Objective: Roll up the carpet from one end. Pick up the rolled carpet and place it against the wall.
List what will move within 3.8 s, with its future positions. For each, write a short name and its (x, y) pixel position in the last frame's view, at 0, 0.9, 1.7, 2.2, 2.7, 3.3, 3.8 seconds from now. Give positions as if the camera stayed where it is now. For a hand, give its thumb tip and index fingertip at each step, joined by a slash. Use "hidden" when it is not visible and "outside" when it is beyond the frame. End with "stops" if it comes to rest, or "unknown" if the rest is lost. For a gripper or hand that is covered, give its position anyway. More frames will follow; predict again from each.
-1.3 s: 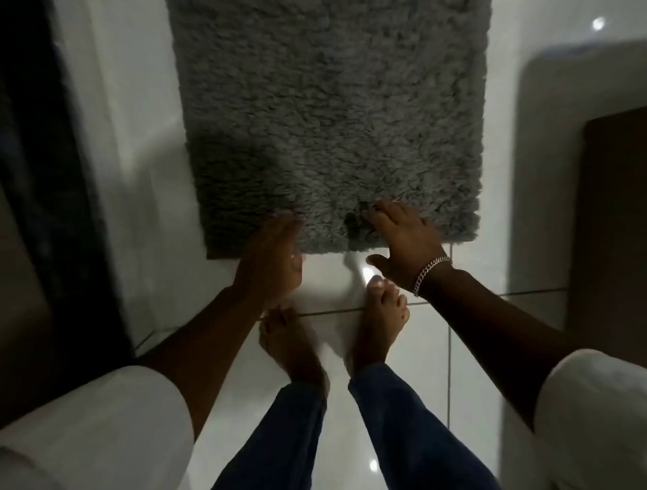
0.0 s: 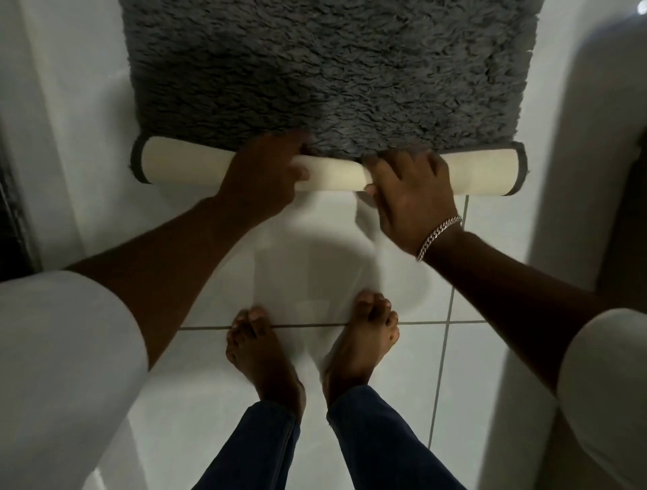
gray shaggy carpet with cream backing: (330, 106) outside outside outside outside outside outside
left hand: (297, 168)/(296, 138) (320, 101)/(318, 26) outside outside outside outside outside
right hand: (374, 180)/(376, 157) (386, 62)/(413, 3) outside outside outside outside outside

